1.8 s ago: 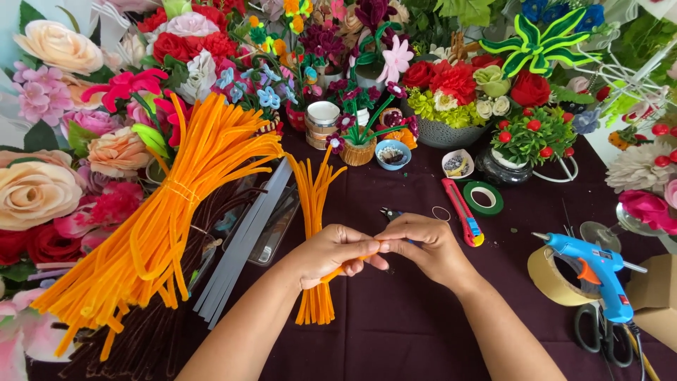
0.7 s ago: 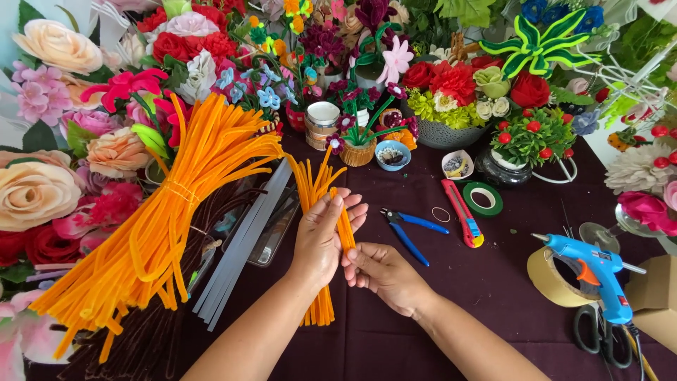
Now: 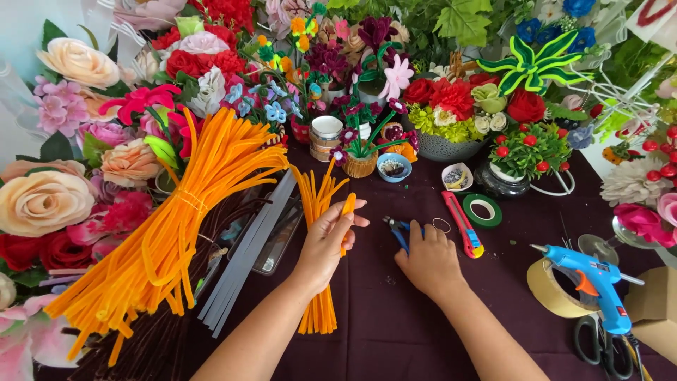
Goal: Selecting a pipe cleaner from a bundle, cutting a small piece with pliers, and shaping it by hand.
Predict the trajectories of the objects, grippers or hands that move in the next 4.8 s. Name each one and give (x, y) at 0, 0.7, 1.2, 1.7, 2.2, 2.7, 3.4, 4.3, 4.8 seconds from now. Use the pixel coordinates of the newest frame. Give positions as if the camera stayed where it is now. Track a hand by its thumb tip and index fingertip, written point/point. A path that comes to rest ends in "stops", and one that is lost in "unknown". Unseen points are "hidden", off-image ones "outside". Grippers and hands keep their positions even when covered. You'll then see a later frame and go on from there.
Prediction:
blue-handled cutting pliers: (400, 232) (383, 250) (383, 247) (382, 249) (381, 252) (383, 246) (384, 247) (377, 257) (377, 254)
folded orange pipe cleaner: (347, 215) (352, 211) (362, 215) (353, 218) (360, 217) (366, 222) (363, 221) (363, 223) (317, 203)
left hand: (351, 215)/(363, 201) (353, 216)/(367, 216) (361, 222)/(368, 230) (353, 220)/(361, 204) (359, 228)/(367, 203) (365, 232)/(377, 223) (364, 228)/(375, 232) (365, 230)/(380, 216) (310, 194)/(327, 190)
right hand: (404, 252)/(416, 224) (383, 258)/(359, 257) (385, 249)/(355, 251) (381, 252)/(355, 256) (379, 253)/(355, 254) (383, 250)/(357, 246) (385, 251)/(357, 251) (375, 255)/(361, 267) (374, 271)/(370, 239)

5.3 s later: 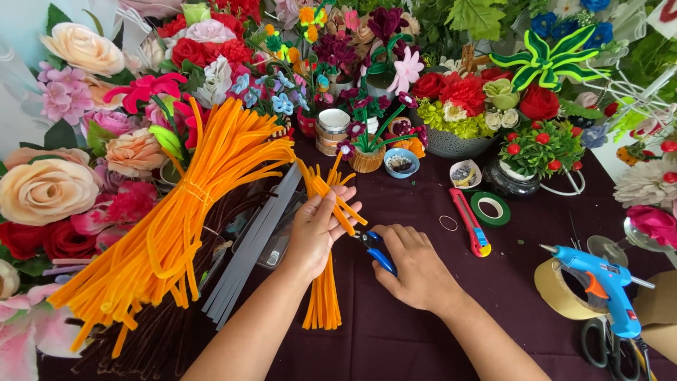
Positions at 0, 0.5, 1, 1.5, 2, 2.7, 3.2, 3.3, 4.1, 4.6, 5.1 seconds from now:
blue-handled cutting pliers: (377, 250) (369, 256) (366, 259) (368, 259) (393, 224) (411, 228) stops
folded orange pipe cleaner: (337, 205) (341, 210) (342, 211) (343, 213) (348, 211) (359, 219) (356, 218) (356, 217) (361, 221) (368, 226) (391, 209)
left hand: (331, 195)/(346, 188) (338, 202)/(351, 195) (342, 202)/(355, 198) (343, 202)/(355, 199) (344, 201)/(360, 195) (354, 209)/(370, 207) (350, 207)/(364, 203) (348, 205)/(362, 201) (359, 213)/(374, 207) (364, 212)/(379, 206) (370, 226)/(364, 215)
right hand: (374, 265)/(373, 231) (372, 266)/(369, 231) (366, 269)/(368, 238) (364, 269)/(367, 250) (387, 237)/(396, 219) (372, 247)/(368, 247) (368, 247)/(369, 247) (367, 247)/(368, 247) (375, 239)/(368, 250) (365, 245)/(364, 244) (395, 231)/(393, 228)

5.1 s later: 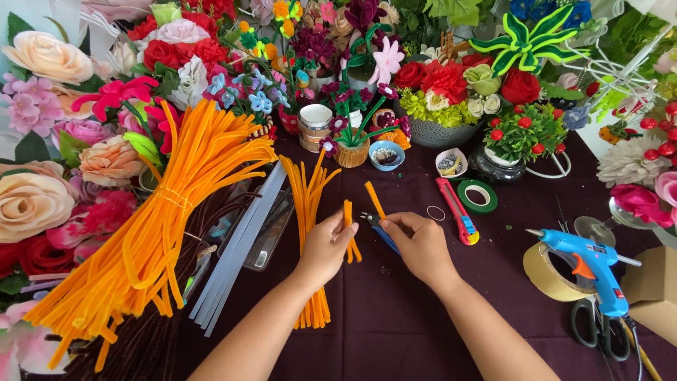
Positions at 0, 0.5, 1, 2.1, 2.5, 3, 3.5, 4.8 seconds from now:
folded orange pipe cleaner: (376, 202) (353, 232) (361, 225) (357, 223) (357, 223) (356, 217) (341, 214) (361, 217)
short orange pipe cleaner pieces: (350, 231) (351, 248) (351, 248) (351, 248) (351, 248) (340, 237) (354, 249) (354, 249)
left hand: (356, 221)/(350, 210) (355, 217)/(354, 205) (362, 226)/(366, 215) (363, 220)/(367, 216) (361, 214)/(364, 209) (348, 226)/(341, 212) (348, 209)/(350, 203) (365, 222)/(365, 211)
right hand: (381, 225)/(378, 221) (367, 233)/(358, 228) (360, 240)/(358, 240) (359, 232)/(356, 242) (361, 234)/(357, 240) (366, 242)/(366, 235) (362, 240)/(357, 240) (361, 231)/(357, 240)

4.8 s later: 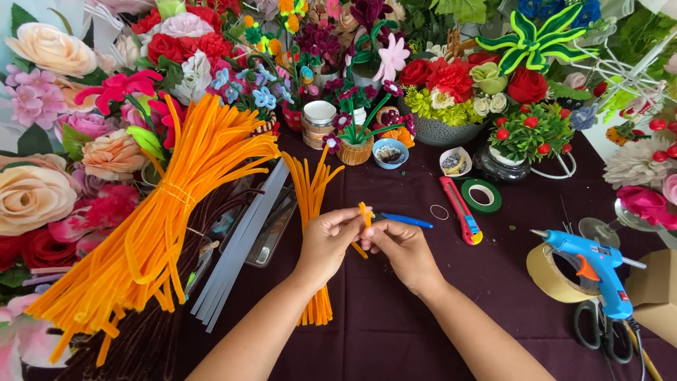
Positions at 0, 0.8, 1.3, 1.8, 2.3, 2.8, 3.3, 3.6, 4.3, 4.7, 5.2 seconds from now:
folded orange pipe cleaner: (365, 216) (368, 219) (373, 231) (364, 219) (365, 223) (365, 224) (368, 219) (368, 222) (365, 222) (362, 222) (341, 217)
short orange pipe cleaner pieces: (359, 250) (359, 250) (359, 250) (359, 250) (359, 250) (359, 250) (359, 250) (359, 250) (359, 250) (359, 250) (347, 236)
left hand: (369, 221)/(369, 211) (367, 224)/(368, 222) (374, 234)/(373, 238) (371, 219)/(374, 217) (370, 216)/(373, 210) (368, 215)/(370, 205) (368, 216)/(369, 208) (369, 218)/(369, 209) (363, 215)/(365, 209) (363, 211)/(365, 209) (344, 205)/(342, 198)
right hand: (365, 231)/(361, 239) (370, 228)/(374, 216) (378, 227)/(371, 230) (363, 232)/(356, 246) (368, 230)/(361, 249) (367, 230)/(359, 249) (372, 226)/(371, 218) (370, 229)/(369, 220) (363, 231)/(360, 232) stops

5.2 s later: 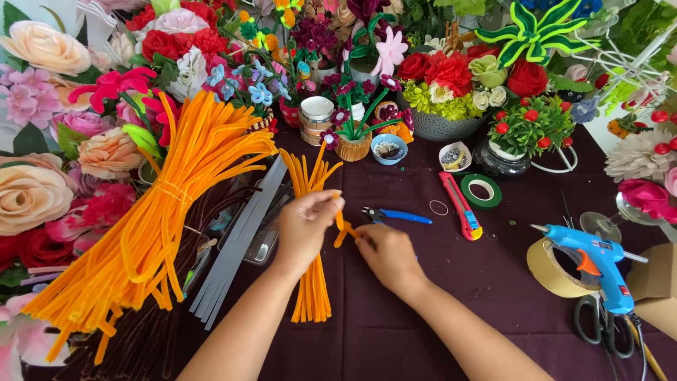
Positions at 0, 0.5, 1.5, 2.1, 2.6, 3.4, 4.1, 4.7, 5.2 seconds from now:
folded orange pipe cleaner: (338, 213) (348, 213) (365, 215) (361, 214) (360, 214) (365, 218) (367, 214) (368, 213) (376, 217)
left hand: (342, 201)/(340, 194) (352, 206)/(350, 196) (364, 216)/(366, 207) (365, 213)/(368, 207) (364, 211)/(367, 210) (367, 214)/(366, 214) (365, 220)/(366, 215) (363, 213)/(366, 210) (367, 217)/(368, 209)
right hand: (360, 237)/(358, 230) (359, 234)/(354, 223) (364, 233)/(363, 234) (362, 228)/(361, 233) (360, 226)/(354, 242) (362, 231)/(361, 227) (370, 223)/(366, 219) (369, 231)/(357, 225) (371, 229)/(362, 230)

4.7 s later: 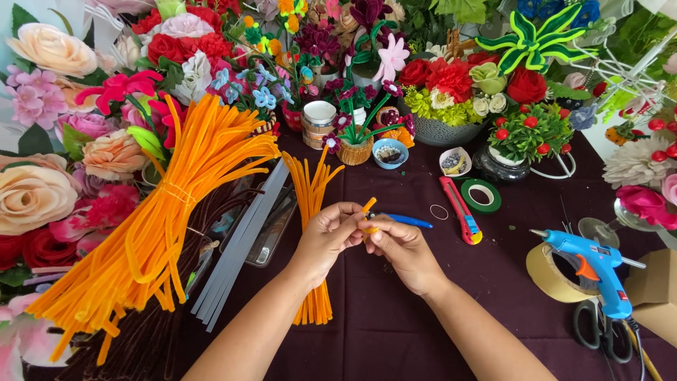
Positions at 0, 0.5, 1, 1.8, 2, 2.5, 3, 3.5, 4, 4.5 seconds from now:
folded orange pipe cleaner: (369, 216) (377, 220) (380, 222) (381, 220) (382, 220) (384, 220) (381, 227) (378, 230) (377, 229) (372, 236)
left hand: (364, 217)/(367, 213) (369, 220)/(369, 213) (366, 219)/(368, 205) (369, 222)/(361, 201) (366, 221)/(353, 204) (367, 224)/(349, 198) (368, 229)/(351, 203) (369, 233)/(367, 209) (372, 231)/(376, 226) (366, 232)/(373, 230)
right hand: (371, 234)/(358, 228) (372, 232)/(363, 233) (371, 228)/(369, 226) (367, 228)/(368, 228) (369, 227)/(368, 230) (374, 226)/(373, 232) (383, 230)/(377, 218) (379, 231)/(377, 224) (382, 224)/(380, 218) (395, 238)/(374, 227)

